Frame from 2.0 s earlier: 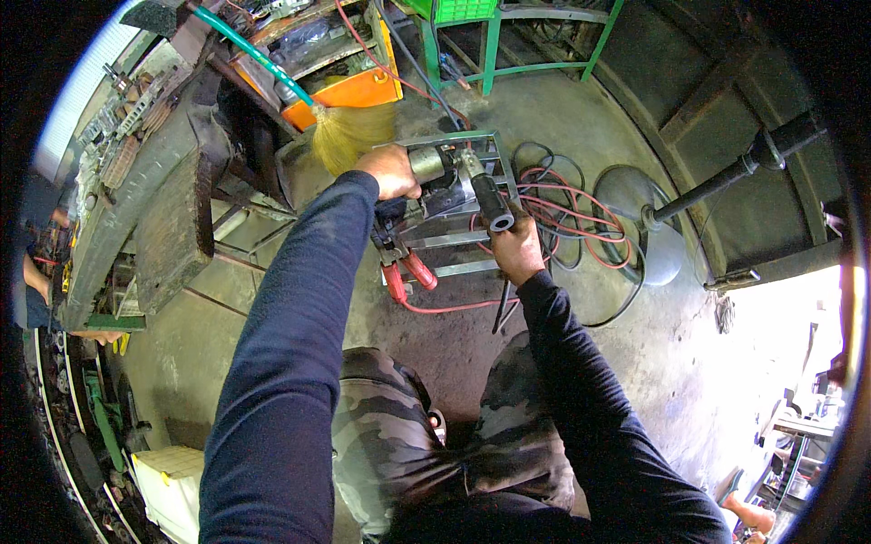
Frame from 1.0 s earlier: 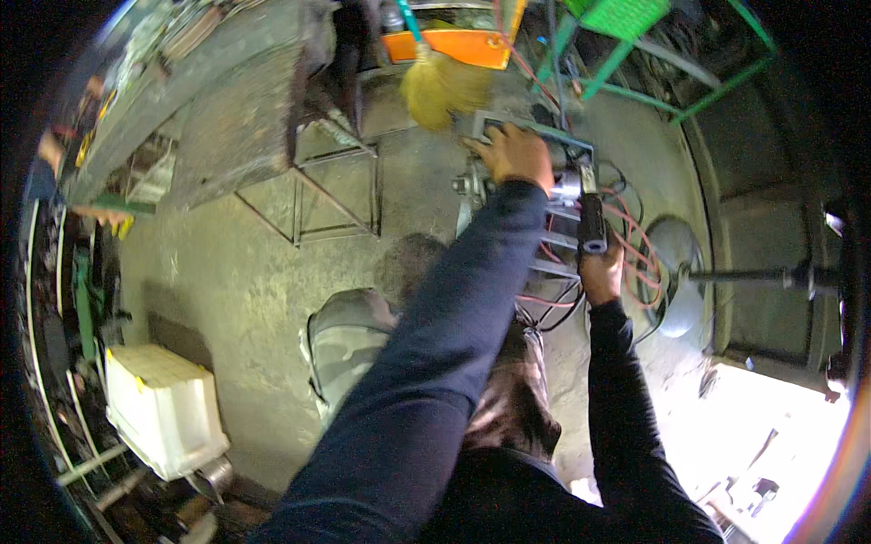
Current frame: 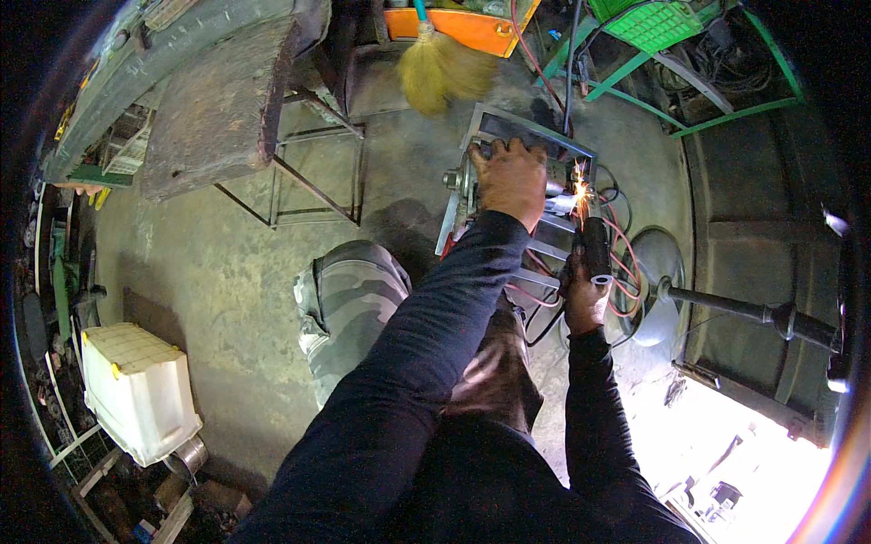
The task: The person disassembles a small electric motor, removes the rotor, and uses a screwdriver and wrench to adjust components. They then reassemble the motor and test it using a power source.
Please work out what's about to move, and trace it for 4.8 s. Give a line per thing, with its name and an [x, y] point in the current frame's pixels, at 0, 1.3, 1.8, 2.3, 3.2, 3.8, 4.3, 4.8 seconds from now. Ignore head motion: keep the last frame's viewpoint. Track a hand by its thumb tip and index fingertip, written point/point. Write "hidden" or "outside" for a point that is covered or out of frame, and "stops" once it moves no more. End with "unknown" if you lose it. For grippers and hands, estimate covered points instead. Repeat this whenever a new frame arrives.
black jumper cable clamp: [595, 245] [604, 238] [605, 190] [598, 188] [594, 192] [599, 193] [594, 195] [602, 185]
left hand: [531, 168]/[529, 154] [533, 177]/[534, 164] [520, 183]/[523, 156] [524, 173]/[524, 157] [527, 178]/[527, 158] [529, 174]/[528, 155] [534, 166]/[535, 153] [527, 173]/[530, 153]
right hand: [573, 253]/[576, 252] [579, 261]/[582, 250] [590, 218]/[590, 197] [593, 217]/[587, 201] [596, 212]/[595, 189] [593, 209]/[590, 190] [595, 214]/[598, 193] [597, 206]/[591, 193]

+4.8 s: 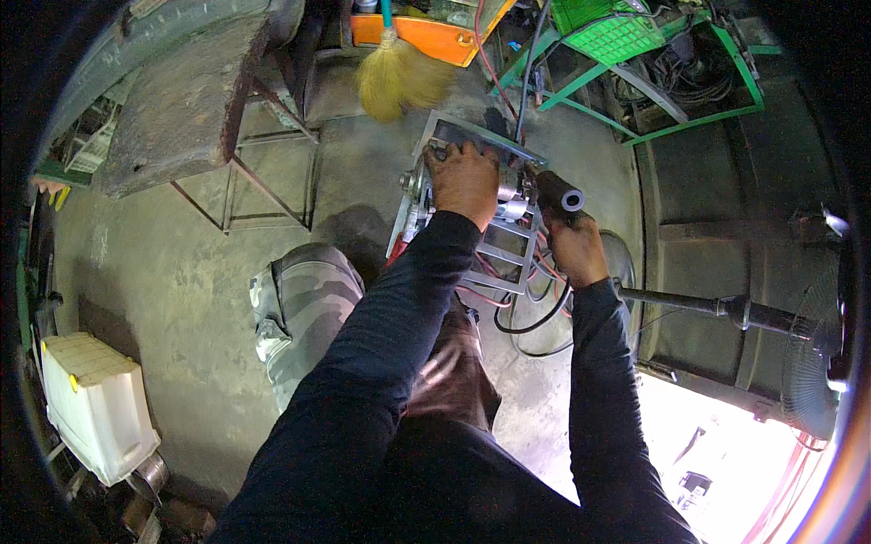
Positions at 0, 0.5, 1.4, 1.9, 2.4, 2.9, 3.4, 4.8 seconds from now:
black jumper cable clamp: [554, 189] [551, 187] [553, 194] [545, 197] [540, 197] [548, 200] [541, 199] [539, 200]
right hand: [548, 209]/[543, 197] [540, 203]/[542, 197] [544, 213]/[539, 205] [538, 219]/[540, 205] [539, 224]/[542, 210] [540, 223]/[544, 209] [541, 225]/[546, 209] [536, 217]/[544, 206]

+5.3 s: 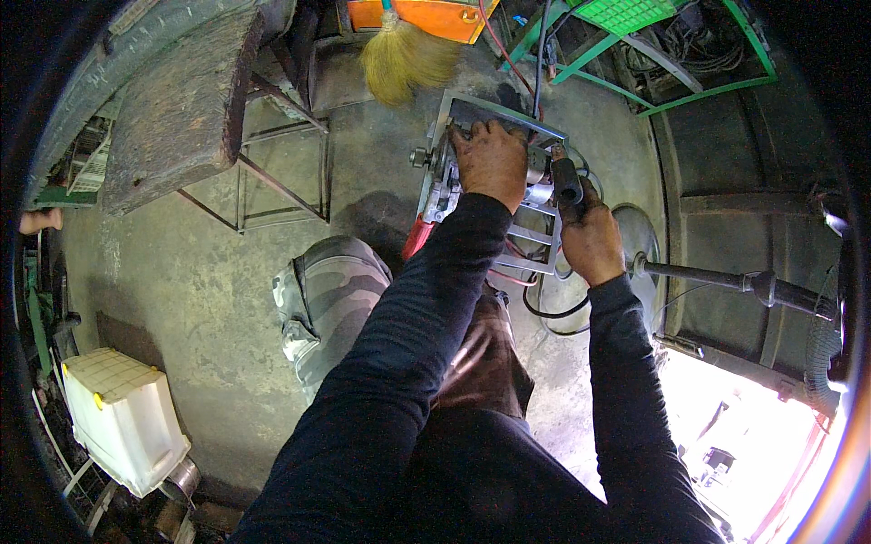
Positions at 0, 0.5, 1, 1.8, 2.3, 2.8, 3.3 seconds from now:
black jumper cable clamp: [565, 178] [560, 174] [556, 171] [601, 224] [579, 219] [584, 234] [577, 224]
right hand: [562, 197]/[572, 183] [561, 196]/[568, 186] [559, 198]/[564, 188] [586, 240]/[585, 223] [565, 246]/[564, 232] [568, 255]/[568, 235] [562, 243]/[561, 229]

